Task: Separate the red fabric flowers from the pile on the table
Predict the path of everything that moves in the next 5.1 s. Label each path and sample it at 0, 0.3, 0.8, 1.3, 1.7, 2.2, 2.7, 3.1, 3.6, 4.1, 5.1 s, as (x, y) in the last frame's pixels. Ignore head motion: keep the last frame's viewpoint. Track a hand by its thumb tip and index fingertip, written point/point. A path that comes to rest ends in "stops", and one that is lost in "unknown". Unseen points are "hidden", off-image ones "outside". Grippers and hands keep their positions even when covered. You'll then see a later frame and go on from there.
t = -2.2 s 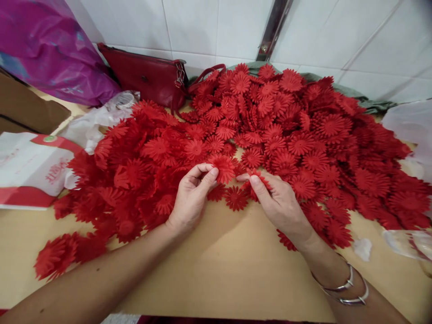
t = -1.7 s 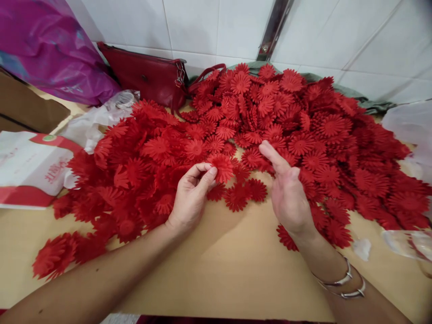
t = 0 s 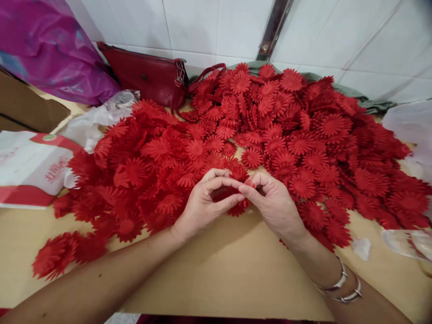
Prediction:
red fabric flower stack: (240, 183) (234, 174) (232, 172) (227, 164) (230, 179) (257, 197) (242, 179) (239, 181) (223, 169) (226, 169) (236, 180)
left hand: (243, 196)/(242, 187) (237, 187)/(236, 185) (228, 180)/(229, 179) (208, 170)/(217, 160) (215, 181)/(225, 172) (243, 207)/(250, 205) (239, 190)/(231, 170) (239, 189)/(233, 171) (220, 174)/(216, 162) (224, 173)/(218, 178) (232, 183)/(229, 184)
right hand: (239, 184)/(250, 193) (245, 183)/(257, 190) (253, 177)/(264, 188) (255, 176)/(257, 173) (234, 192)/(242, 183) (250, 178)/(249, 167) (239, 186)/(249, 170) (255, 176)/(254, 186) (258, 169)/(256, 167) (261, 168)/(258, 171) (245, 182)/(245, 179)

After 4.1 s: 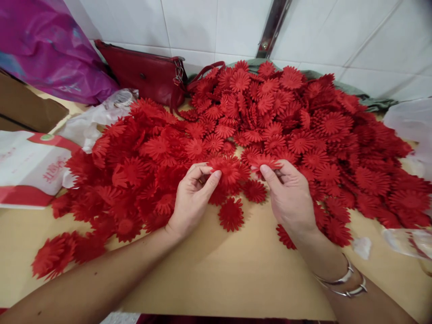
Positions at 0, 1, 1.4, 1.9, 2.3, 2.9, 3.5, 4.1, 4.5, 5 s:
red fabric flower stack: (225, 168) (236, 180) (238, 183) (227, 171) (224, 165) (234, 173) (242, 179) (227, 168) (241, 180) (240, 177)
left hand: (223, 172)/(217, 177) (231, 182)/(229, 183) (240, 190)/(238, 182) (221, 171)/(225, 177) (211, 168)/(221, 171) (225, 183)/(226, 161) (239, 192)/(236, 169) (226, 178)/(217, 157) (239, 195)/(235, 168) (237, 191)/(235, 167)
right hand: (260, 167)/(258, 170) (244, 181)/(245, 178) (246, 177)/(251, 193) (258, 169)/(258, 184) (243, 180)/(245, 171) (255, 174)/(253, 161) (247, 178)/(247, 177) (244, 179)/(251, 169) (246, 180)/(248, 177) (241, 182)/(242, 177)

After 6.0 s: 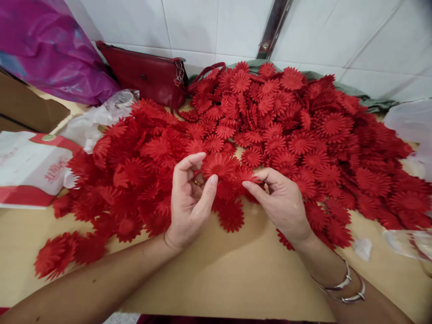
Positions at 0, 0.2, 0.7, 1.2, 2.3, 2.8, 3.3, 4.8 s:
red fabric flower stack: (220, 168) (222, 186) hidden hidden hidden hidden hidden hidden
red fabric flower stack: hidden (262, 227) (289, 214) (231, 166) (204, 146) (195, 137) (264, 205) (203, 148)
left hand: (217, 181)/(207, 159) (247, 227)/(265, 212) (279, 223)/(294, 226) (228, 174)/(233, 167) (206, 149)/(196, 145) (202, 142)/(188, 139) (248, 201)/(243, 200) (205, 150)/(196, 147)
right hand: (245, 180)/(248, 183) (261, 168)/(263, 168) (294, 155)/(287, 150) (265, 167)/(258, 163) (236, 170)/(230, 151) (239, 167)/(228, 164) (222, 179)/(219, 176) (226, 162)/(231, 159)

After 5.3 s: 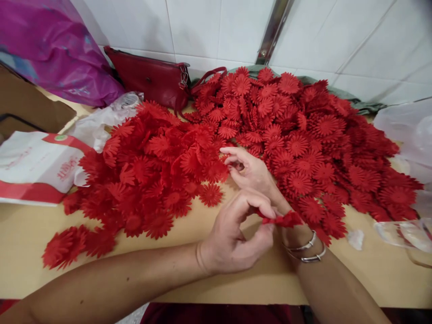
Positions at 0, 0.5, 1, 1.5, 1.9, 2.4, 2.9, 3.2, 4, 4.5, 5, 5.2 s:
red fabric flower stack: (283, 219) (271, 210) (266, 204) (251, 187) (233, 166) (242, 166) (239, 171) (243, 171) (232, 164) (240, 167) (229, 162) (229, 162)
red fabric flower: hidden hidden hidden hidden hidden hidden hidden hidden hidden (248, 166) (256, 157) (258, 158)
left hand: (270, 222)/(271, 217) (260, 217)/(265, 214) (258, 212)/(262, 210) (249, 194)/(248, 188) (237, 169)/(226, 164) (246, 172)/(234, 170) (242, 169)/(239, 173) (246, 174)/(242, 173) (232, 163)/(228, 167) (240, 169)/(235, 174) (230, 160)/(224, 162) (230, 161)/(225, 162)
right hand: (229, 170)/(221, 154) (231, 159)/(231, 157) (225, 162)/(228, 159) (239, 153)/(234, 149) (238, 154)/(237, 149) (245, 167)/(249, 158) (244, 169)/(244, 166) (252, 164)/(247, 170) (248, 166)/(248, 160) (257, 162)/(254, 165) (256, 162)/(261, 153) (255, 163)/(260, 153)

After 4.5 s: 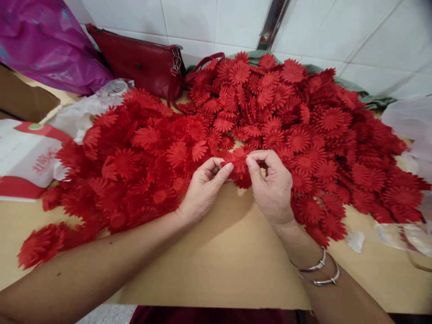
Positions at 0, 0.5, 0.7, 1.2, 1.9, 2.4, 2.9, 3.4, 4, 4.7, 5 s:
red fabric flower stack: (235, 163) (222, 157) (222, 157) (233, 162) (225, 156) (225, 157) (233, 161) (240, 169) (239, 165) (235, 164) (240, 169)
red fabric flower: (243, 162) (252, 152) (255, 153) hidden hidden hidden hidden hidden hidden hidden hidden
left hand: (234, 165)/(229, 170) (223, 155)/(217, 157) (223, 156)/(218, 157) (235, 166)/(233, 171) (225, 156)/(217, 163) (225, 156)/(217, 163) (233, 164)/(230, 169) (243, 170)/(238, 174) (240, 169)/(239, 169) (236, 166)/(236, 169) (241, 169)/(239, 172)
right hand: (253, 158)/(250, 161) (252, 157)/(259, 148) (251, 159)/(257, 148) (240, 165)/(241, 165) (259, 152)/(254, 149) (260, 150)/(259, 158) (239, 166)/(241, 158) (249, 160)/(246, 167) (242, 163)/(246, 168) (242, 164)/(241, 164) (248, 158)/(247, 168)

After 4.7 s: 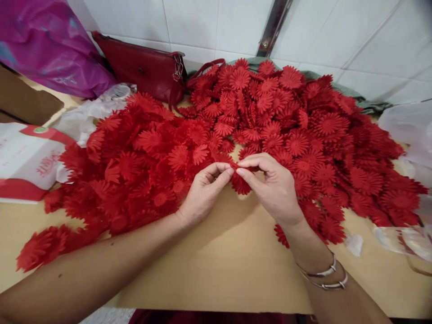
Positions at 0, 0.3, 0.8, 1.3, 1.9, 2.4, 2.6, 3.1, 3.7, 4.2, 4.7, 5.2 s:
red fabric flower stack: (236, 167) (240, 172) (240, 168) (226, 158) (233, 161) (237, 164) (236, 165) (226, 156) (226, 157) (234, 163) (232, 164) (230, 167)
red fabric flower: hidden hidden (246, 165) (262, 158) hidden hidden hidden hidden hidden hidden hidden hidden
red fabric flower: hidden hidden hidden hidden hidden hidden hidden (261, 155) (253, 164) hidden hidden hidden
left hand: (236, 170)/(236, 172) (241, 173)/(239, 175) (239, 173)/(236, 175) (225, 161)/(220, 163) (230, 167)/(230, 167) (240, 172)/(239, 173) (239, 173)/(237, 173) (226, 160)/(220, 164) (225, 161)/(217, 165) (236, 169)/(233, 170) (237, 170)/(233, 175) (232, 166)/(230, 173)
right hand: (242, 167)/(241, 168) (248, 162)/(247, 171) (253, 158)/(254, 174) (286, 141)/(255, 154) (241, 167)/(242, 159) (241, 169)/(245, 168) (243, 166)/(240, 173) (274, 149)/(258, 151) (257, 161)/(254, 160) (242, 168)/(243, 162) (238, 169)/(237, 167) (259, 155)/(253, 162)

